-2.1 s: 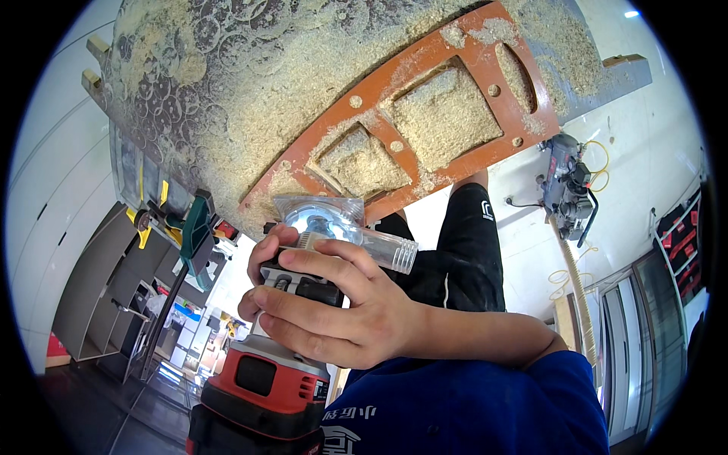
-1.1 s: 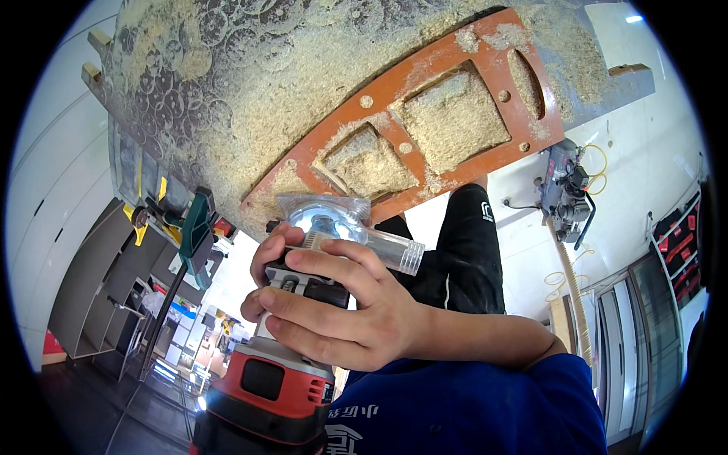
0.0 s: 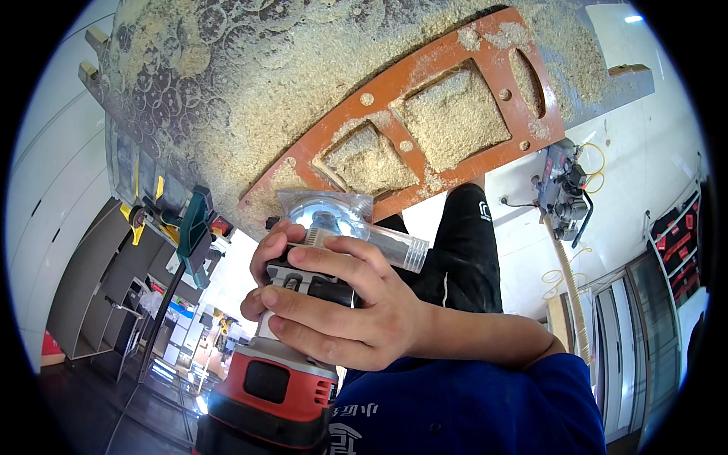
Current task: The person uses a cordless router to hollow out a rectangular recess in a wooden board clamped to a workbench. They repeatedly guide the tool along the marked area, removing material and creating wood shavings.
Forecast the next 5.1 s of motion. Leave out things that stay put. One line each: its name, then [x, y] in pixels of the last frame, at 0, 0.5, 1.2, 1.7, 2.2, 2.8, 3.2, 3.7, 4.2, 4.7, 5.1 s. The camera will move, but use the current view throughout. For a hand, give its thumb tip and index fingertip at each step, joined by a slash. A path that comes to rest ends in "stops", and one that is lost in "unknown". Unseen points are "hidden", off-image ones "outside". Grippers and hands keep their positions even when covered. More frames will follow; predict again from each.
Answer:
red and black cordless router: [293, 340] [301, 342] [339, 318] [395, 270] [382, 280] [369, 305] [361, 324] [343, 329] [328, 323] [336, 315] [337, 293]
left hand: [278, 295]/[254, 270] [292, 275]/[263, 268] [338, 280]/[299, 254] [400, 265]/[308, 256] [391, 246]/[308, 229] [386, 255]/[324, 228] [370, 269]/[317, 240] [354, 271]/[294, 255] [349, 268]/[284, 249] [348, 254]/[288, 241] [335, 255]/[272, 229]
right hand: [302, 330]/[282, 320] [305, 329]/[288, 320] [347, 288]/[327, 253] [377, 263]/[364, 162] [367, 285]/[341, 213] [330, 319]/[339, 223] [339, 321]/[351, 215] [337, 325]/[347, 194] [317, 326]/[333, 177] [336, 315]/[341, 167] [381, 283]/[380, 119]

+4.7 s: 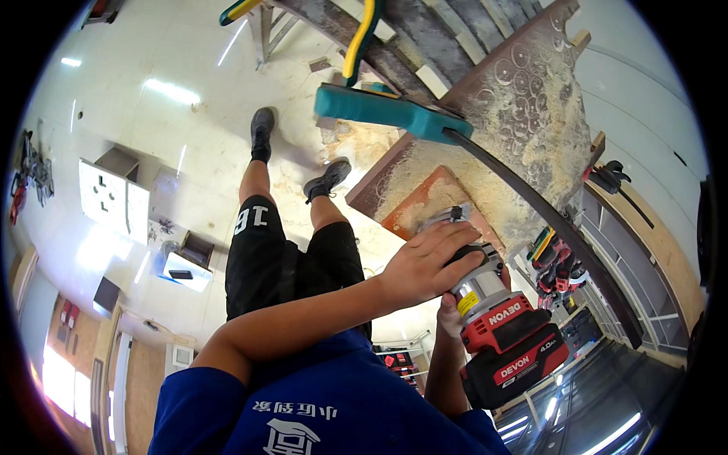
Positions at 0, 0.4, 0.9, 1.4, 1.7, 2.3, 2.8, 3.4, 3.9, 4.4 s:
red and black cordless router: [488, 303] [500, 296] [502, 292] [507, 290] [512, 287] [516, 280] [516, 279] [514, 275] stops
left hand: [460, 274]/[480, 257] [470, 275]/[489, 251] [474, 271]/[493, 246] [474, 267]/[494, 244] [479, 266]/[498, 241] [487, 260]/[503, 237] [486, 261]/[503, 235] [486, 257]/[501, 233] [482, 254]/[500, 233] [480, 250]/[499, 231]
right hand: [448, 301]/[507, 264] [462, 295]/[512, 264] [467, 294]/[518, 257] [463, 288]/[521, 261] [467, 286]/[524, 257] [475, 282]/[533, 245] [474, 283]/[531, 245] [475, 280]/[531, 243] [472, 282]/[531, 242] [465, 283]/[526, 245]

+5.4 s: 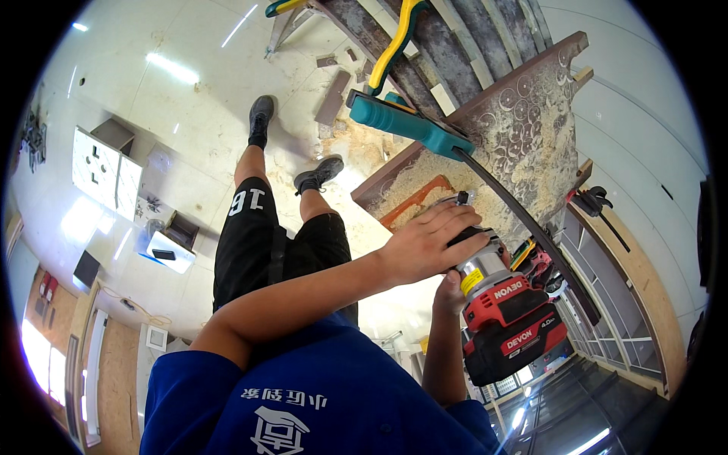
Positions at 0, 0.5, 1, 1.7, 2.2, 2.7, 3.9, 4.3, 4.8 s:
red and black cordless router: [489, 279] [486, 281] [483, 280] [478, 279] [476, 278] [471, 279] [468, 273] stops
left hand: [461, 253]/[482, 239] [456, 255]/[478, 238] [454, 255]/[476, 238] [448, 254]/[471, 236] [445, 252]/[469, 235] [441, 250]/[466, 233] [434, 256]/[460, 230] stops
right hand: [443, 282]/[501, 254] [446, 277]/[503, 251] [445, 275]/[501, 249] [438, 278]/[498, 247] [436, 278]/[495, 247] [425, 278]/[492, 245] [420, 271]/[485, 244] [422, 270]/[487, 249] [421, 272]/[487, 252]

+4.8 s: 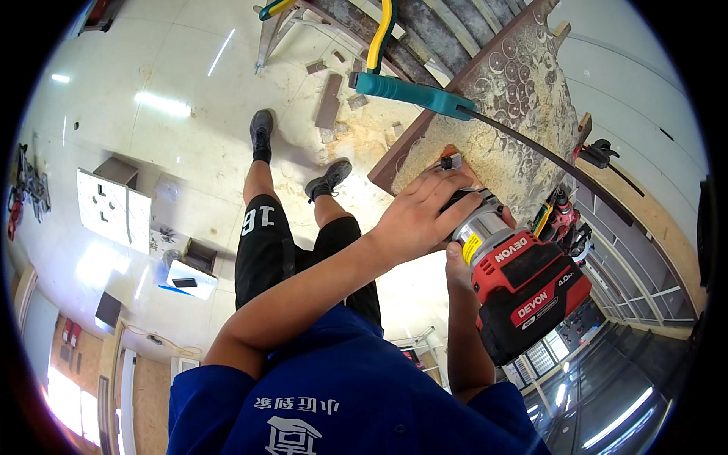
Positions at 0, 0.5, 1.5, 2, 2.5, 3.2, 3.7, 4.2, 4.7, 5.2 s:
red and black cordless router: [493, 241] [491, 244] [489, 248] [487, 249] [483, 256] [464, 252] [442, 248] [440, 250] [466, 244] [474, 237]
left hand: [459, 231]/[476, 198] [457, 229]/[476, 199] [454, 235]/[472, 204] [453, 237]/[470, 206] [449, 243]/[470, 211] [439, 232]/[457, 207] [428, 234]/[434, 204] unknown
right hand: [448, 245]/[508, 214] [441, 250]/[508, 217] [439, 257]/[503, 222] [445, 257]/[496, 220] [440, 255]/[498, 222] [459, 235]/[459, 211] [441, 237]/[470, 210] [429, 239]/[470, 213] [444, 239]/[486, 215] [451, 233]/[493, 209]

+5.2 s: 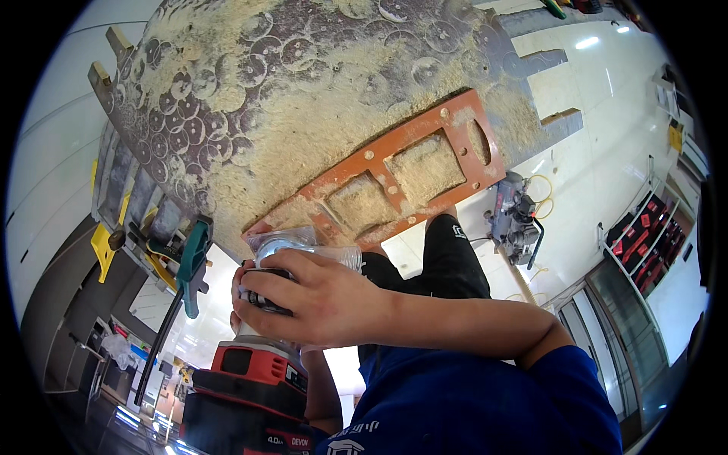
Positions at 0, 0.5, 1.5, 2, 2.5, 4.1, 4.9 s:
red and black cordless router: [264, 339] [255, 333] [238, 322] [235, 320] [239, 315] [258, 311] [316, 301]
right hand: [283, 324]/[243, 308] [271, 309]/[235, 300] [254, 300]/[221, 288] [254, 303]/[216, 286] [259, 299]/[221, 283] [270, 284]/[242, 267] [304, 289]/[251, 244]

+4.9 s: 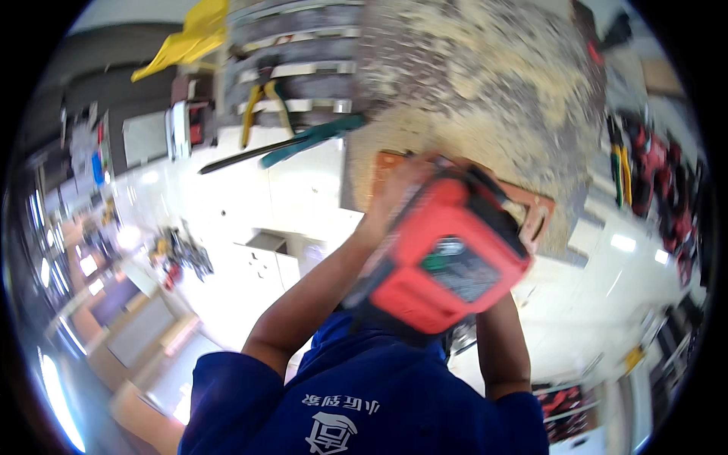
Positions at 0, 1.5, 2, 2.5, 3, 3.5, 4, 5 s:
red and black cordless router: [438, 233] [344, 229] [358, 243] [376, 257] [366, 259] [325, 255] [214, 335] [258, 229]
right hand: [422, 222]/[447, 173] [361, 255]/[372, 199] [373, 253]/[378, 207] [377, 249]/[379, 217] [374, 246]/[376, 216] [474, 286]/[497, 272] [452, 297]/[457, 288] [496, 262]/[488, 250]

